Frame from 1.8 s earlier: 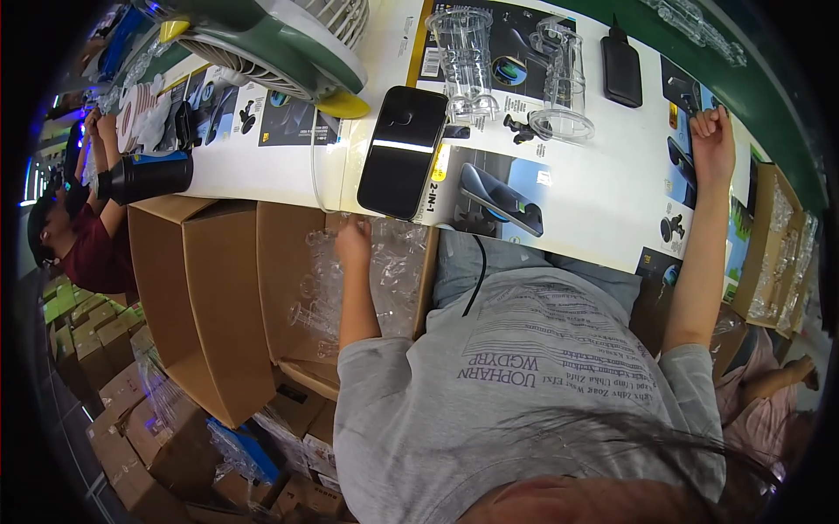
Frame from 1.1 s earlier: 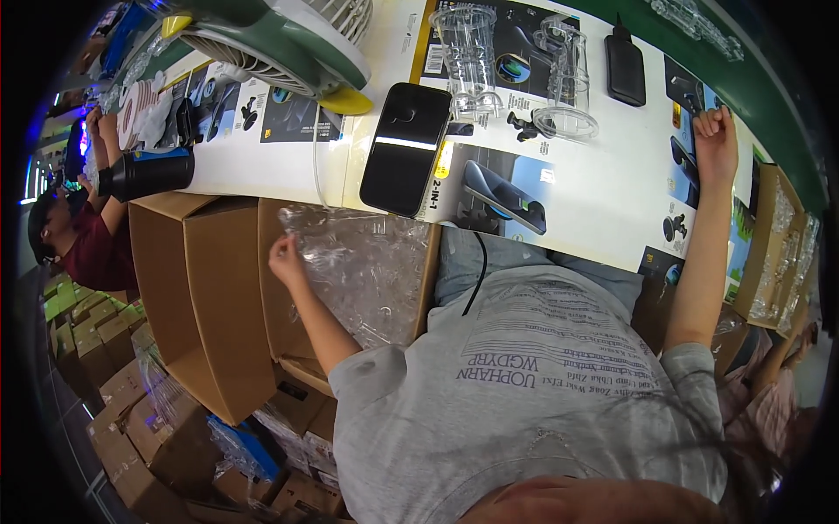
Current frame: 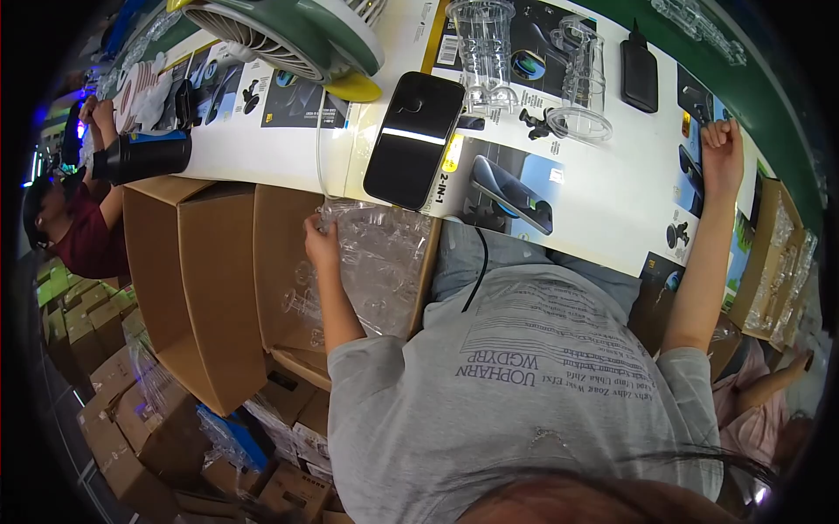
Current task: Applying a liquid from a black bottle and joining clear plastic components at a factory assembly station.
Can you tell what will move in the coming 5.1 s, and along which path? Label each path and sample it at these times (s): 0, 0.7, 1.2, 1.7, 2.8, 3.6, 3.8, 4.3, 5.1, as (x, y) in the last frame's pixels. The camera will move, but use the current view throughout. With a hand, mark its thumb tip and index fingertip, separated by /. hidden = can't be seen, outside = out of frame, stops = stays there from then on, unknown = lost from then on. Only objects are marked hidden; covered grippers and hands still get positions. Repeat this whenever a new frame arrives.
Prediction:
bunch of clear plastic bags: (371, 255) (337, 243) (324, 257) (322, 244) hidden (370, 251) (368, 243) (347, 259) (344, 249)
left hand: (339, 216)/(328, 212) (347, 195)/(342, 195) (271, 215)/(274, 215) (262, 215)/(263, 221) (413, 194)/(399, 181) (346, 210)/(334, 210) (375, 202)/(365, 196) (297, 208)/(299, 205) (290, 194)/(289, 195)

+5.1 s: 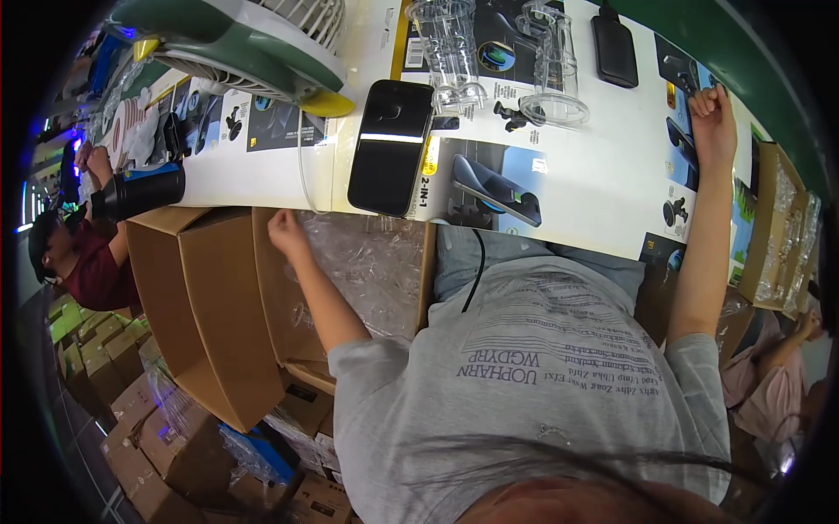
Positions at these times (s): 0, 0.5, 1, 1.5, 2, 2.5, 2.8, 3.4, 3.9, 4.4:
bunch of clear plastic bags: (347, 258) (313, 254) (357, 258) (368, 255) (378, 253) (349, 284) (359, 323) (595, 303) (712, 308) (650, 299)
left hand: (289, 209)/(288, 211) (240, 258)/(241, 252) (371, 202)/(360, 188) (415, 189)/(401, 165) (382, 217)/(378, 209) (305, 246)/(301, 255) (325, 298)/(302, 324) (594, 343)/(597, 317) (492, 222)/(504, 145) (532, 258)/(547, 219)

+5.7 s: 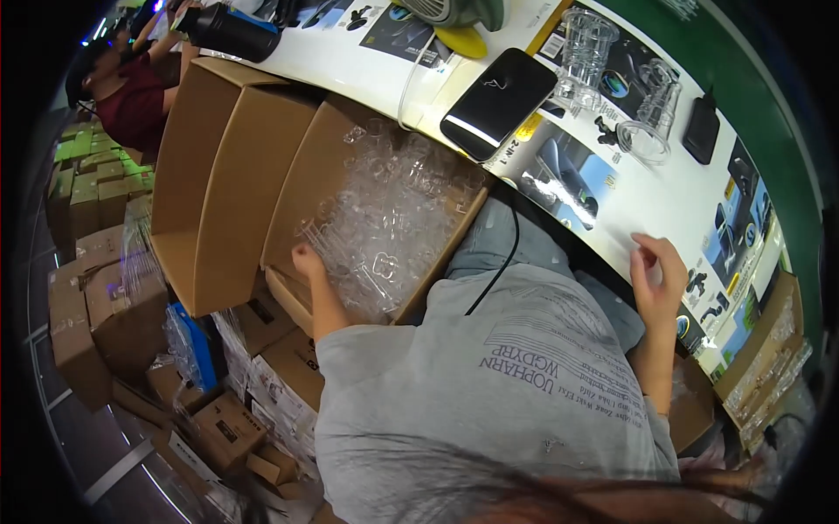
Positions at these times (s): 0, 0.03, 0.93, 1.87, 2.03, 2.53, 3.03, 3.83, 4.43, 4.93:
bunch of clear plastic bags: hidden hidden (382, 204) (375, 221) (367, 224) (361, 176) (383, 243) (382, 244) (387, 239) (377, 221)
left hand: (302, 237)/(302, 238) (308, 242)/(308, 244) (357, 209)/(357, 202) (355, 196)/(356, 196) (345, 204)/(343, 201) (314, 140)/(320, 143) (372, 222)/(374, 224) (394, 226)/(383, 234) (384, 220)/(372, 222) (365, 195)/(358, 196)
right hand: (639, 253)/(641, 240) (635, 249)/(637, 237) (631, 239)/(629, 231) stops

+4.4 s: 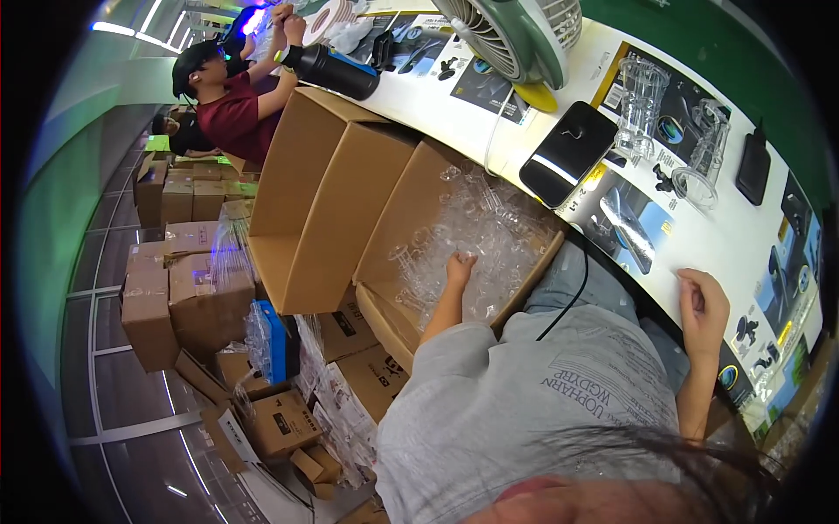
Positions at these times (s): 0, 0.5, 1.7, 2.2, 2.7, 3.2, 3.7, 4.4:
bunch of clear plastic bags: (475, 272) (467, 255) (430, 245) (450, 262) (465, 251) (453, 260) (454, 246) (441, 254)
left hand: (474, 255)/(463, 255) (459, 229)/(453, 229) (392, 211)/(397, 213) (414, 238)/(415, 234) (462, 224)/(465, 216) (454, 243)/(450, 235) (466, 236)/(467, 228) (417, 213)/(410, 211)

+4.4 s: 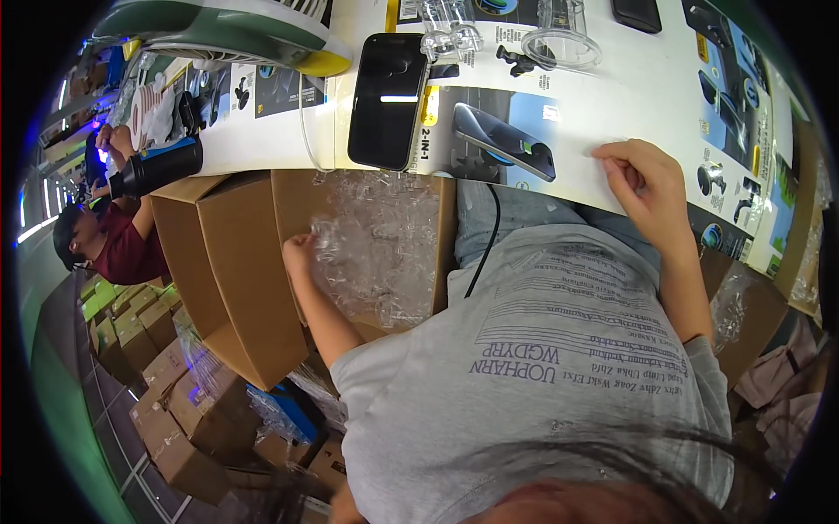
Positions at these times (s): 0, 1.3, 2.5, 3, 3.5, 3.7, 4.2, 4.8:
bunch of clear plastic bags: (357, 255) (383, 264) (372, 276) (330, 230) (389, 241) (380, 261) (354, 262) (379, 254)
left hand: (312, 235)/(306, 237) (383, 262)/(386, 255) (352, 254)/(354, 253) (290, 214)/(299, 210) (407, 227)/(427, 200) (379, 250)/(407, 224) (381, 227)/(381, 229) (403, 232)/(403, 232)

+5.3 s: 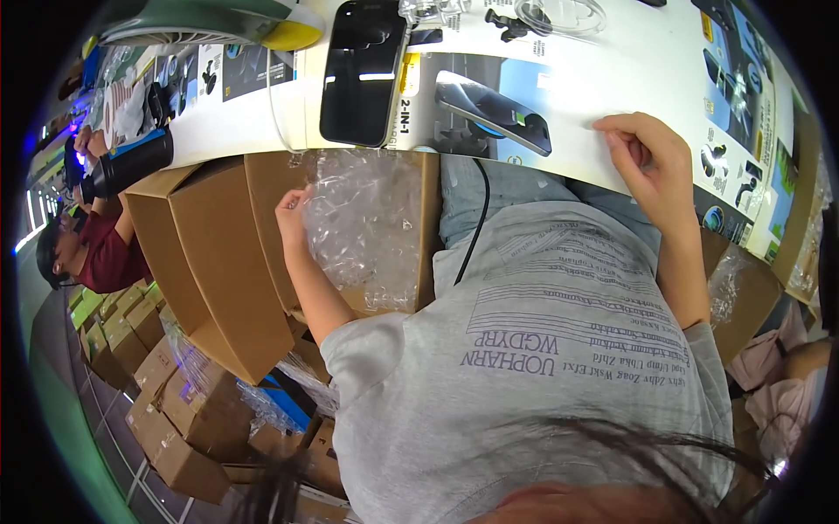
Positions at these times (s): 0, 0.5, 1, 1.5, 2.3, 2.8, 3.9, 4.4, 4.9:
bunch of clear plastic bags: (351, 216) (354, 227) (366, 232) (345, 250) (339, 245) (314, 234) (458, 288) (699, 275) (700, 287)
left hand: (315, 192)/(313, 197) (390, 207)/(394, 192) (397, 200)/(395, 193) (346, 205)/(340, 191) (306, 221)/(307, 220) (276, 240)/(279, 244) (563, 296)/(558, 282) (648, 226)/(705, 210) (585, 119)/(604, 95)
right hand: (616, 138)/(606, 130) (623, 137)/(615, 127) (624, 132)/(616, 122) (619, 135)/(610, 127) (616, 142)/(605, 129) (611, 145)/(601, 135) (456, 280)/(417, 240) (665, 281)/(661, 272) (668, 250)/(682, 242)

